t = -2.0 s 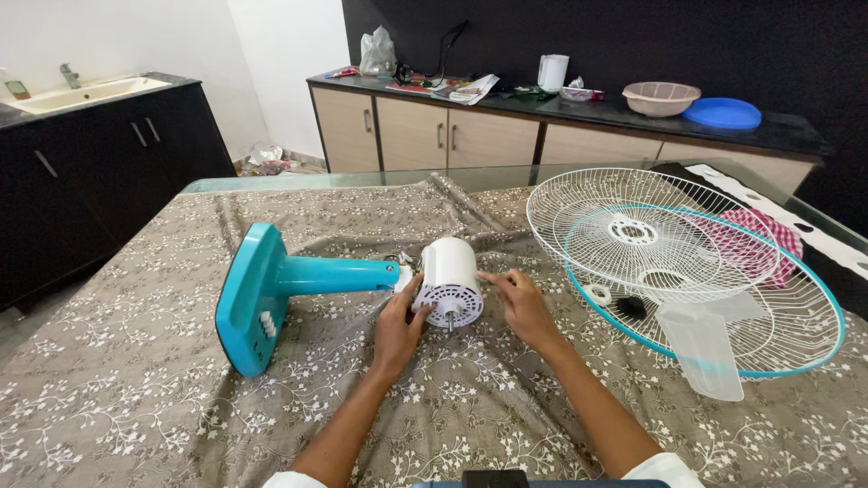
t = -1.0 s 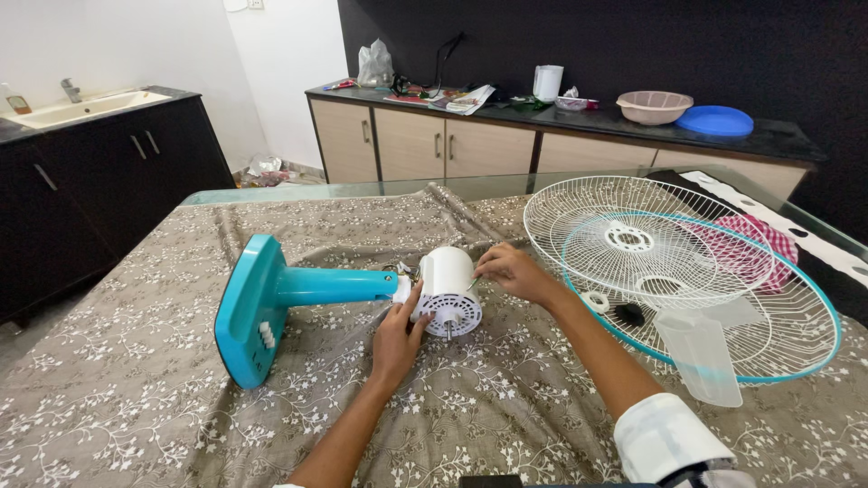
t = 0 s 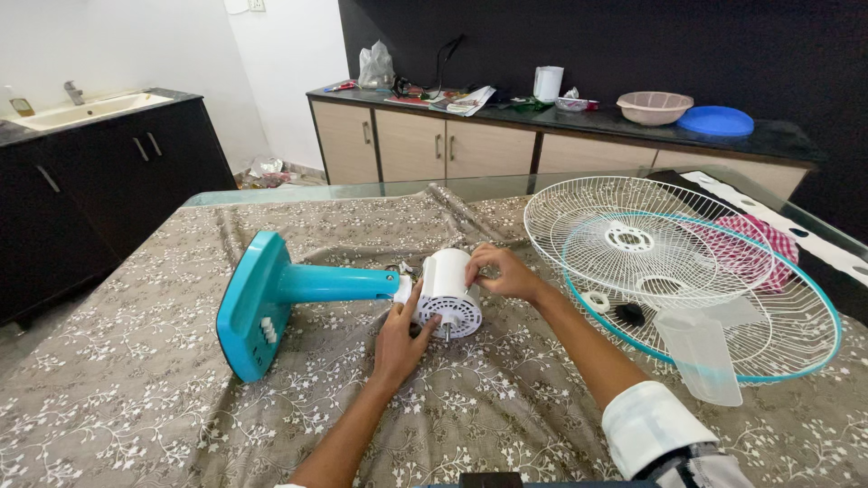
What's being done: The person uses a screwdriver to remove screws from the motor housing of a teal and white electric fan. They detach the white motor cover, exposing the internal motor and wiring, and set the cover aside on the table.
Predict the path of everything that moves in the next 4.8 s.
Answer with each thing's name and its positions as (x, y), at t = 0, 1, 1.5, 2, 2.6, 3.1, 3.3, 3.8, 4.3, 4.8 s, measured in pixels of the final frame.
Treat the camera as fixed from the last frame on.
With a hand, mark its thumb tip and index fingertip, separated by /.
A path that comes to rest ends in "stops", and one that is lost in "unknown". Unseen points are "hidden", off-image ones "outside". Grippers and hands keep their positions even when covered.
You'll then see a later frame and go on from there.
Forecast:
green screwdriver: (479, 277) (479, 280) (477, 278) (478, 274) (475, 271) (477, 272) (476, 274) (481, 272) (494, 271) (458, 264)
left hand: (440, 318)/(418, 278) (447, 333)/(423, 281) stops
right hand: (477, 285)/(471, 285) (476, 294)/(467, 284) (475, 290)/(471, 277) (476, 293)/(476, 278) (476, 296)/(468, 276) (473, 297)/(468, 279) (473, 297)/(470, 280) (474, 294)/(473, 275) (489, 278)/(490, 268) (455, 267)/(456, 256)

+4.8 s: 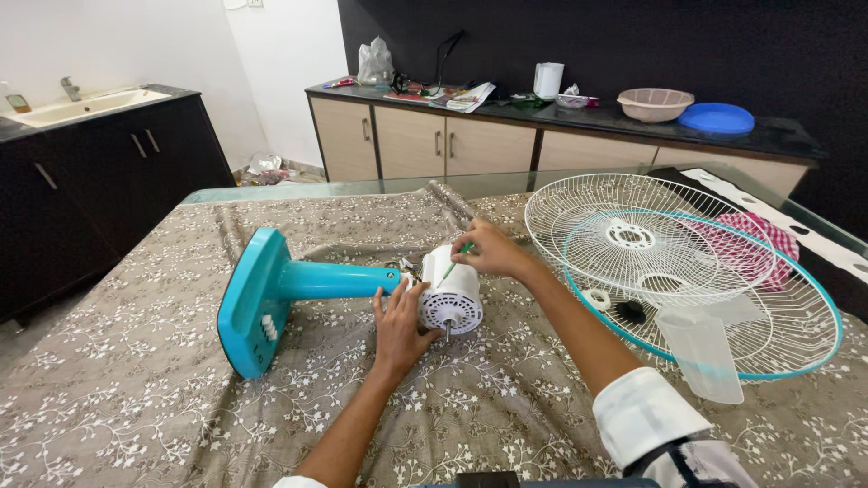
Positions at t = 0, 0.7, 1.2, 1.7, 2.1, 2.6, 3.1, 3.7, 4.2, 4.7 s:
green screwdriver: (456, 262) (441, 270) (441, 272) (451, 262) (467, 282) (487, 306) (488, 304) (491, 304) (486, 280) (491, 258)
round white perforated motor cover: (450, 312) (450, 312) (450, 312) (450, 312) (450, 312) (449, 311) (447, 309) (445, 301) (433, 286) (442, 270)
left hand: (443, 336)/(424, 285) (443, 333)/(422, 281) (441, 334)/(423, 280) (441, 337)/(423, 277) (415, 334)/(419, 276) (386, 297)/(367, 301) (398, 297)/(394, 291) (398, 295)/(405, 285) (387, 289)/(404, 302) (407, 297)/(409, 292)
right hand: (453, 265)/(454, 253) (437, 269)/(435, 268) (434, 277)/(436, 275) (446, 257)/(450, 255) (490, 261)/(491, 268) (460, 323)/(475, 293) (463, 319)/(481, 304) (461, 312)/(474, 304) (459, 283)/(478, 286) (468, 259)/(483, 271)

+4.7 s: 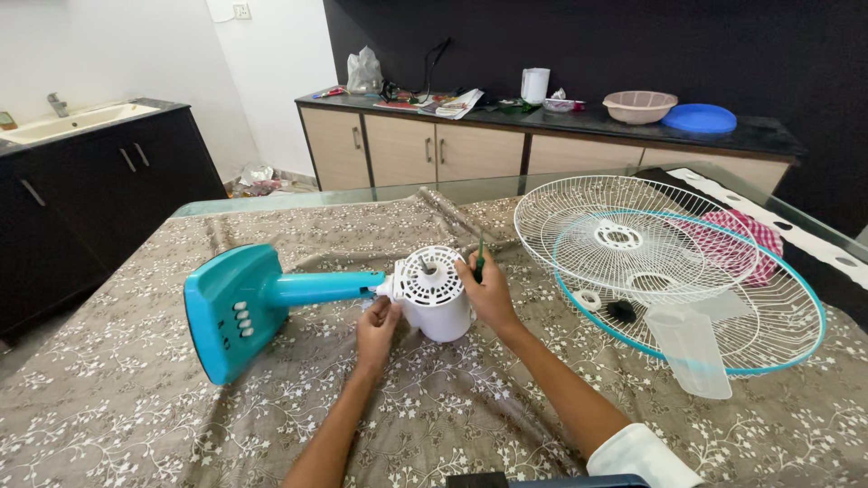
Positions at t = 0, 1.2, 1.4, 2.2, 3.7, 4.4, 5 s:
green screwdriver: (480, 262) (466, 305) (464, 310) (465, 318) (458, 317) (466, 307) (441, 336)
left hand: (398, 303)/(400, 298) (433, 309)/(414, 276) (434, 307)/(413, 275) (448, 330)/(395, 267) stops
right hand: (458, 263)/(472, 274) (467, 313)/(461, 312) (460, 319)/(462, 313) (455, 324)/(459, 329) (448, 318)/(453, 327) (459, 312)/(464, 315) (433, 352)/(427, 334)

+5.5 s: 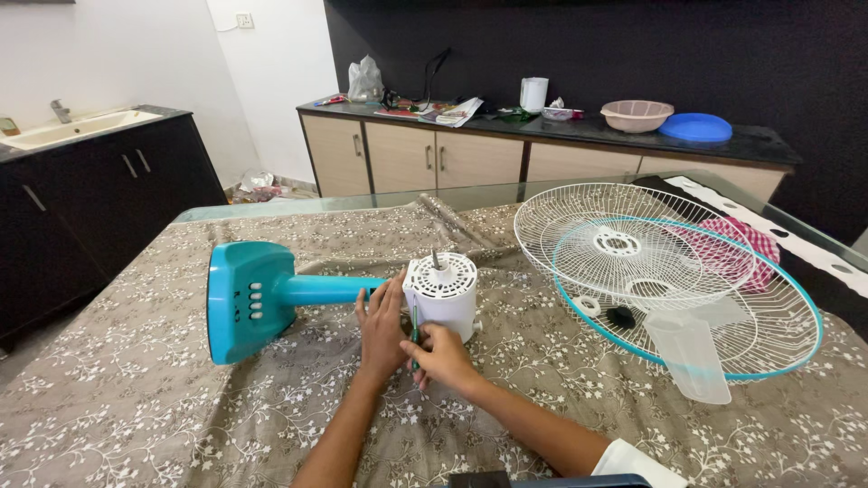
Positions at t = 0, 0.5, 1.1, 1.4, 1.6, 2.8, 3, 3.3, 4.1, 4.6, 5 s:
green screwdriver: (415, 335) (419, 328) (422, 332) (424, 330) (424, 333) (496, 278) (497, 284) (494, 309) (502, 300) stops
left hand: (419, 324)/(401, 272) (415, 325)/(406, 279) (419, 327)/(403, 276) (417, 327)/(404, 277) (419, 327)/(404, 278) (448, 341)/(404, 278) stops
right hand: (404, 344)/(411, 347) (405, 336)/(414, 341) (414, 324)/(411, 334) (418, 317)/(413, 328) (420, 319)/(412, 330) (491, 282)/(482, 274) (494, 291)/(483, 289) (490, 315)/(485, 314) (498, 302)/(489, 298) (498, 307)/(490, 299) (496, 312)/(486, 304)

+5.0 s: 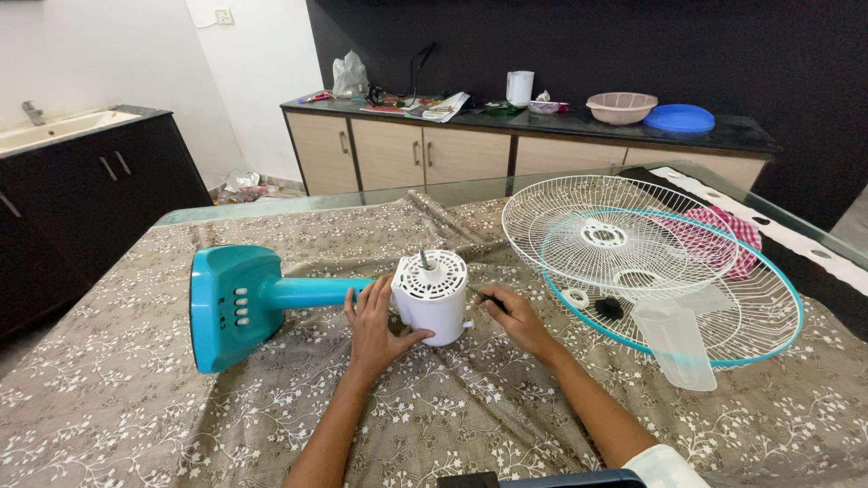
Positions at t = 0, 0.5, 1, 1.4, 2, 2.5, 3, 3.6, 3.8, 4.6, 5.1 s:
green screwdriver: (490, 297) (489, 298) (490, 285) (486, 278) (493, 284) (478, 260) (485, 250) (486, 249) (493, 230) (533, 304) (508, 278)
round white perforated motor cover: (433, 274) (433, 274) (433, 274) (427, 269) (432, 269) (432, 268) (432, 265) (433, 255) (435, 229) (518, 297) (512, 311)
right hand: (485, 305)/(474, 297) (482, 299)/(479, 288) (493, 292)/(487, 282) (487, 280)/(481, 272) (504, 287)/(508, 294) (459, 263)/(478, 282) (462, 254)/(461, 266) (467, 252)/(466, 261) (468, 230)/(468, 237) (521, 319)/(530, 311) (490, 278)/(496, 278)

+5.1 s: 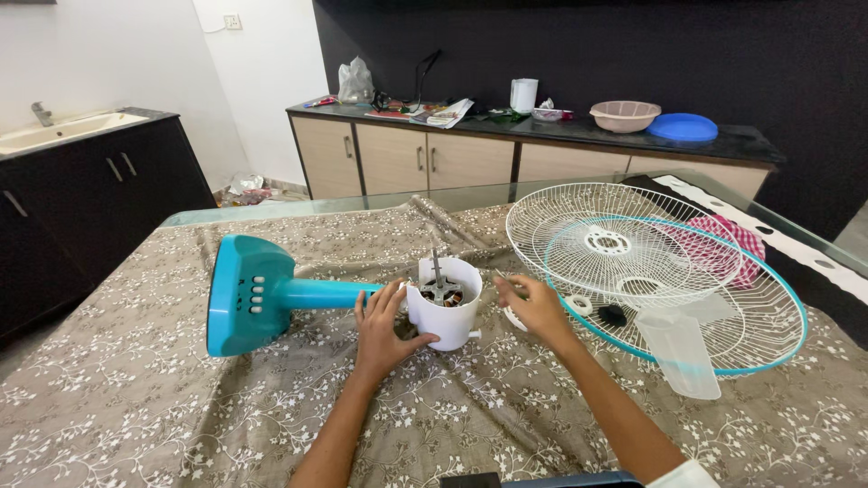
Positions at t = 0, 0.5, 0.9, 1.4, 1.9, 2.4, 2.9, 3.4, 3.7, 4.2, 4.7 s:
teal and white fan body: (342, 294) (343, 294) (340, 294) (339, 304) (328, 300) stops
green screwdriver: (513, 283) (482, 291) (484, 302) (481, 306) (477, 310) (474, 314) (478, 315) (467, 317) (464, 315) (460, 311) (471, 311)
round white perforated motor cover: (517, 316) (534, 310) stops
left hand: (440, 343)/(403, 287) (435, 336)/(402, 288) (356, 294)/(346, 311) (376, 299)/(392, 305) (364, 296)/(366, 299) (368, 298)/(369, 298) (369, 298)/(380, 314) (384, 305)/(393, 321) stops
right hand: (495, 282)/(501, 283) (471, 286)/(474, 277) (471, 297)/(482, 282) (482, 309)/(476, 293) (462, 304)/(457, 289) (460, 322)/(457, 298) (461, 322)/(460, 312) (452, 316)/(455, 299) (457, 315)/(457, 299) (452, 321)/(455, 301) (462, 316)/(463, 304)

